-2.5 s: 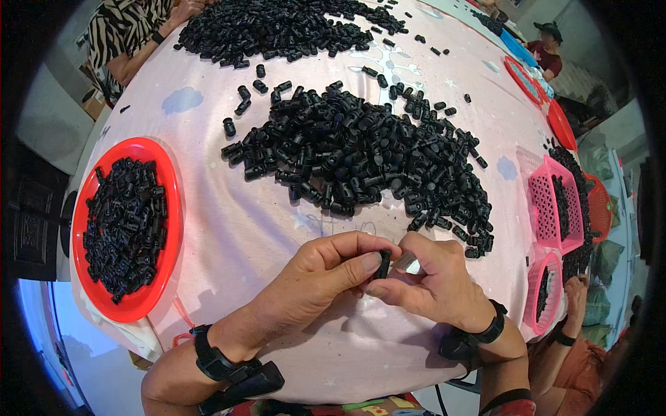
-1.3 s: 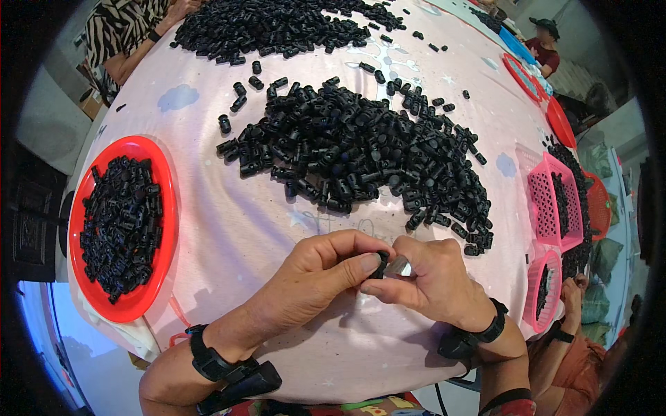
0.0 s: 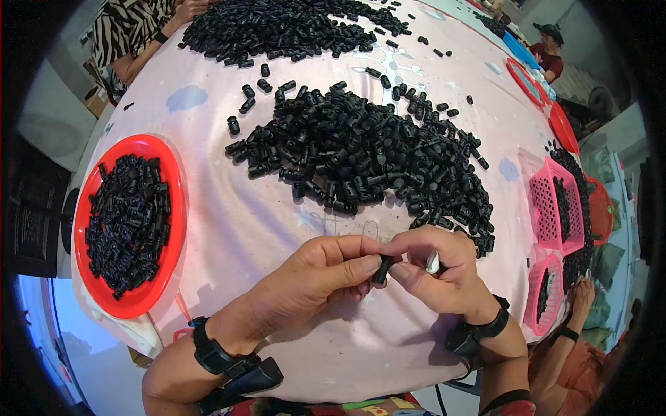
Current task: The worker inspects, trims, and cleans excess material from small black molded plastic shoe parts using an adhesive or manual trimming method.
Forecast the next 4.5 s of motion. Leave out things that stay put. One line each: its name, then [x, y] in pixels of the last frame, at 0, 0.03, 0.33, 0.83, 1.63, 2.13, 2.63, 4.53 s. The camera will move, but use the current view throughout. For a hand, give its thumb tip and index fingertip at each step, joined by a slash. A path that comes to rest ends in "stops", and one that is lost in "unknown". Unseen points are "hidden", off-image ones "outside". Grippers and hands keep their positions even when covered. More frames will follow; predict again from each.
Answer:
small metal trimming knife: [432, 263] [431, 263] [429, 262] [429, 268] [434, 254] [433, 256] [431, 258] [403, 252]
black molded plastic part: [382, 268] [382, 268] [382, 269] [390, 267] [385, 264] [386, 263] [385, 263] [365, 267]
left hand: [376, 256]/[392, 257] [376, 257]/[392, 258] [378, 258]/[395, 260] [382, 267]/[397, 264] [372, 263]/[392, 253] [375, 264]/[388, 255] [374, 263]/[385, 260] [171, 311]/[181, 310]
right hand: [398, 273]/[386, 245] [399, 274]/[387, 247] [395, 271]/[388, 249] [395, 277]/[393, 260] [397, 268]/[393, 251] [391, 267]/[385, 249] [391, 265]/[385, 253] [377, 264]/[381, 261]

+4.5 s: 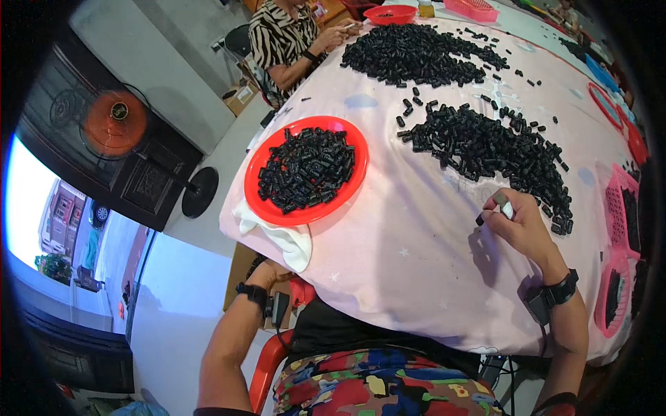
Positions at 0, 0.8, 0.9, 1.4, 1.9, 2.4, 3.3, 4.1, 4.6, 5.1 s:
small metal trimming knife: [506, 209] [520, 209] [518, 209] [517, 207] [523, 198] [534, 210] [526, 209] [524, 214] [530, 207] [515, 208]
black molded plastic part: [481, 219] [491, 215] [488, 215] [488, 214] [493, 204] [499, 214] [496, 208] [497, 213] hidden hidden
left hand: [311, 253]/[319, 255] [339, 264]/[345, 271] [349, 257]/[354, 264] [340, 264]/[342, 271] unknown
right hand: [489, 217]/[491, 217] [498, 215]/[500, 211] [499, 216]/[499, 210] [497, 214]/[495, 207] [501, 205]/[497, 198] [508, 215]/[503, 203] [502, 210]/[498, 200] [501, 216]/[498, 207] [511, 200]/[506, 197] [499, 207]/[496, 203]

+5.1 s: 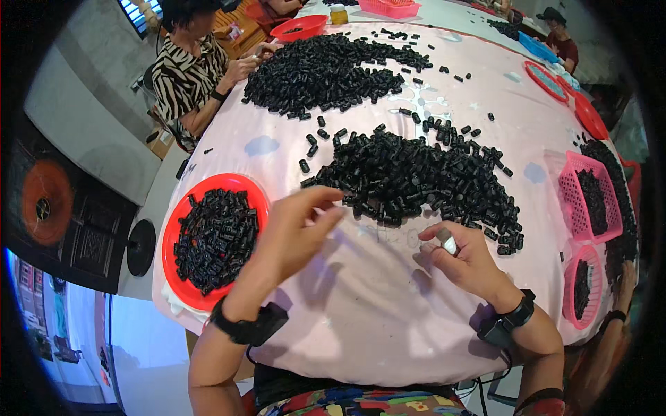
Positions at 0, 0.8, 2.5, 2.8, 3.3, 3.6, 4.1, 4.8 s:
small metal trimming knife: [448, 244] [451, 259] [454, 260] [443, 262] stops
left hand: [336, 212]/[332, 194] [407, 252]/[419, 236] [407, 252]/[422, 251] [412, 257]/[424, 256] [413, 258]/[428, 257] stops
right hand: [428, 249]/[425, 242] [424, 268]/[420, 238] [425, 274]/[436, 262] [414, 290]/[433, 269] [413, 289]/[436, 268] [413, 289]/[436, 268] [414, 290]/[439, 268] [414, 290]/[442, 269]

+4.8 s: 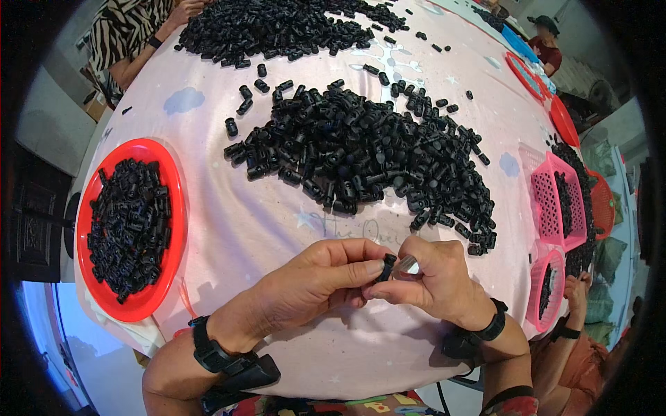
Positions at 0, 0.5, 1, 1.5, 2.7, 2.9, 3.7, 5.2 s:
small metal trimming knife: [408, 266] [406, 268] [427, 270] [432, 270] [421, 270] [416, 265] stops
left hand: [379, 263]/[393, 262] [378, 261]/[391, 261] [375, 257]/[389, 252] [371, 250]/[386, 244] [381, 259]/[400, 247] [380, 259]/[399, 245] stops
right hand: [373, 299]/[406, 271] [372, 297]/[403, 271] [399, 271]/[394, 246] [391, 276]/[400, 254] [376, 292]/[405, 268] [374, 293]/[404, 264] [373, 291]/[402, 264] [374, 294]/[398, 267]

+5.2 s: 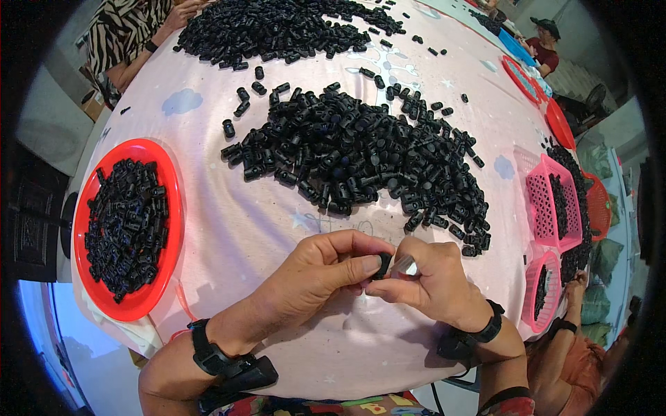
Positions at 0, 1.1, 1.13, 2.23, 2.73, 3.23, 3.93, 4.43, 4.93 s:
small metal trimming knife: [406, 266] [430, 259] [430, 259] [428, 261] [425, 268] [425, 265] [403, 266] [402, 268] [398, 274]
left hand: [375, 261]/[390, 249] [377, 260]/[387, 255] [377, 261]/[388, 257] [371, 263]/[386, 258] [374, 264]/[383, 261] [366, 258]/[382, 249] [375, 261]/[388, 256] stops
right hand: [369, 294]/[394, 268] [391, 268]/[386, 251] [393, 267]/[386, 251] [395, 263]/[386, 246] [383, 285]/[384, 251] [384, 279]/[398, 262] [370, 299]/[401, 273] [370, 298]/[402, 274] [367, 302]/[390, 273]

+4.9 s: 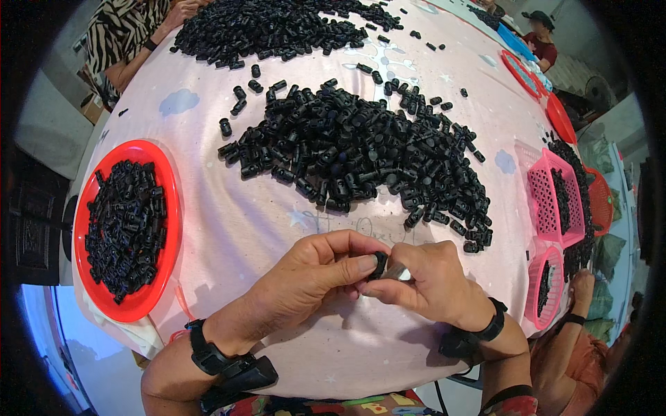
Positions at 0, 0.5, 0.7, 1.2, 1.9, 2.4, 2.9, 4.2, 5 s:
small metal trimming knife: [398, 271] [420, 266] [427, 260] [420, 268] [427, 264] [429, 260] [423, 261] [435, 261] [428, 292]
left hand: [371, 260]/[383, 251] [369, 255]/[381, 245] [364, 251]/[379, 245] [374, 265]/[384, 260] [372, 268]/[386, 256] [365, 258]/[377, 255] [362, 250]/[378, 262] [366, 262]/[377, 244] [371, 263]/[383, 251]
right hand: [367, 300]/[389, 270] [377, 285]/[390, 259] [391, 267]/[389, 238] [391, 278]/[380, 254] [392, 266]/[388, 249] [394, 266]/[386, 246] [391, 271]/[383, 248] [394, 267]/[395, 247] [389, 280]/[383, 261]

